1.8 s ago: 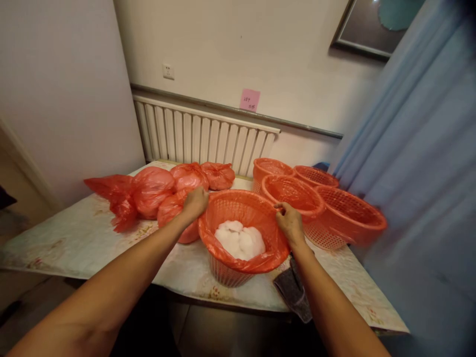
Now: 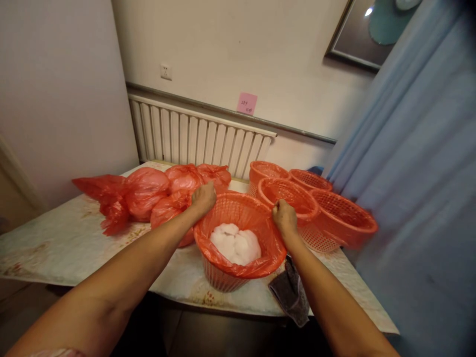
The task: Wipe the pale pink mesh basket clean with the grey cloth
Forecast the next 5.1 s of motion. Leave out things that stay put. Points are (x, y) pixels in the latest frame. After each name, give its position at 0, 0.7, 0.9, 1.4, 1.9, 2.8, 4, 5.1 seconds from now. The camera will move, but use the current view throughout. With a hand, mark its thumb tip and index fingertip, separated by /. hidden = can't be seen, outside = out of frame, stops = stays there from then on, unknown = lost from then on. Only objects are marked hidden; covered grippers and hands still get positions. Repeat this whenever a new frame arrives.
red plastic bag with white contents: (239, 236) (239, 236) (239, 237) (240, 234) (239, 232) (241, 232) (242, 229) (244, 220)
left hand: (213, 189)/(212, 190) (215, 191)/(215, 192) (214, 191)/(214, 192) (209, 187)/(210, 191) (203, 187)/(206, 190) (194, 206)/(191, 204) (186, 209)/(183, 209) (191, 197)/(192, 192)
right hand: (278, 208)/(276, 208) (269, 204)/(268, 205) (271, 200)/(269, 202) (286, 195)/(281, 197) (285, 226)/(271, 220) (296, 243)/(296, 249) (303, 240)/(298, 241) (319, 214)/(320, 217)

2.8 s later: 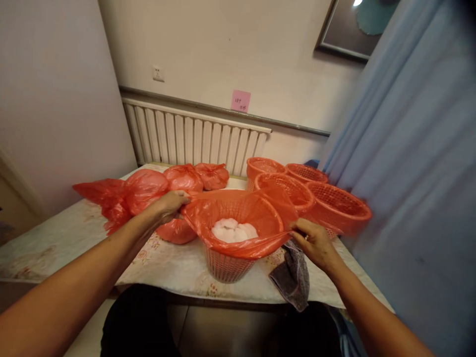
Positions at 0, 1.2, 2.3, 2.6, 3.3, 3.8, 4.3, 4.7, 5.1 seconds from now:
red plastic bag with white contents: (238, 224) (238, 220) (241, 212) (241, 214) (243, 221) (239, 228) stops
left hand: (192, 203)/(189, 200) (184, 204)/(181, 204) (189, 194)/(189, 189) (189, 190)/(188, 188) (223, 205)/(225, 182) (228, 210)/(229, 216) (230, 228)/(235, 217) unknown
right hand: (289, 231)/(290, 236) (296, 227)/(291, 229) (312, 204)/(313, 207) (317, 199)/(319, 205) (287, 205)/(289, 189) (246, 222)/(246, 225) (249, 224)/(248, 224) (243, 214)/(236, 210) (243, 214)/(242, 220)

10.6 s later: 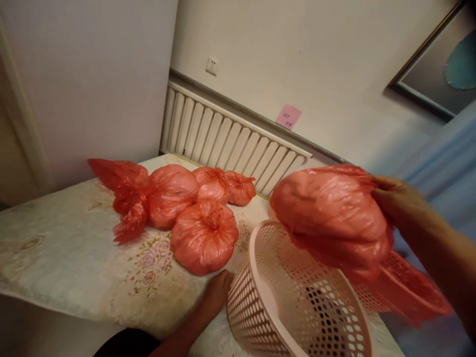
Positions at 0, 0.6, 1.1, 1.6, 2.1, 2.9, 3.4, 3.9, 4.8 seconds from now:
pale pink mesh basket: (294, 297) (284, 278) (265, 285) (270, 283) (276, 283) (293, 288) stops
red plastic bag with white contents: (331, 218) (257, 163) (207, 189) (208, 188) (207, 187) (211, 179) stops
grey cloth: outside outside outside outside outside outside (337, 351) (332, 351) outside
left hand: (232, 275)/(229, 288) (232, 272)/(230, 286) (234, 272)/(230, 287) (234, 275)/(231, 290) (235, 276)/(231, 292) (229, 281)/(227, 287) (214, 304)/(211, 309) (217, 304)/(217, 296) (218, 309)/(217, 311)
right hand: (365, 195)/(354, 185) (276, 149)/(270, 146) (209, 188)/(205, 189) (205, 176)/(208, 173) (215, 172)/(214, 166) (411, 313)/(398, 297) (349, 343)/(348, 327) (334, 324)/(340, 313) (343, 335)/(335, 320)

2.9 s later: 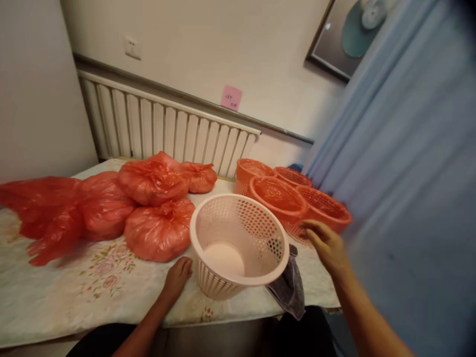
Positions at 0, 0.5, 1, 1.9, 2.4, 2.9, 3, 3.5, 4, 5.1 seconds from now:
grey cloth: (288, 288) (286, 277) (285, 278) (284, 289) (288, 291) (302, 251) (263, 256) (247, 267) (262, 269) (245, 278)
left hand: (192, 260)/(193, 266) (180, 283)/(180, 288) (186, 282)/(186, 276) (185, 286)/(186, 287) (185, 261)/(185, 262) (214, 242)/(196, 224) (214, 244)/(197, 225) (208, 243)/(201, 221) (206, 239)/(201, 220) (206, 244)/(202, 222)
right hand: (305, 230)/(301, 223) (294, 268)/(295, 259) (286, 261)/(290, 251) (289, 264)/(285, 257) (292, 265)/(287, 259) (304, 272)/(302, 256) (275, 290)/(271, 268) (263, 285)/(255, 275) (278, 273)/(270, 268) (262, 293)/(254, 280)

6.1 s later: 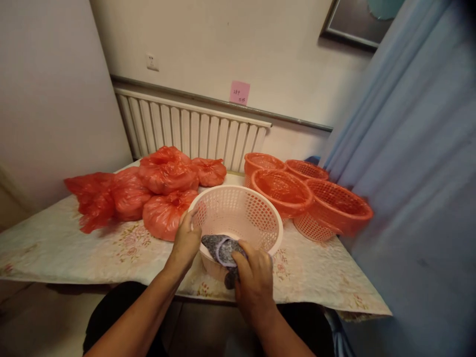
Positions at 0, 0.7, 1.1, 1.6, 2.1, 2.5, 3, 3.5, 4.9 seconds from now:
pale pink mesh basket: (234, 229) (235, 228) (234, 230) (224, 226) (225, 228) (225, 228) (227, 228) (226, 229) (230, 230)
grey cloth: (225, 252) (250, 247) (212, 254) (198, 241) (240, 247) (207, 249) (236, 250) (225, 253) (210, 253)
left hand: (198, 226)/(199, 208) (200, 224)/(202, 204) (197, 230)/(198, 207) (190, 224)/(196, 199) (190, 222)/(197, 199) (191, 226)/(193, 203) (192, 224)/(196, 201) (191, 225)/(191, 202) (195, 228)/(194, 205)
right hand: (242, 266)/(234, 254) (270, 255)/(261, 244) (224, 272)/(216, 261) (201, 266)/(190, 249) (259, 251)/(248, 243) (221, 265)/(214, 253) (257, 257)/(246, 248) (243, 264)/(233, 253) (218, 270)/(214, 257)

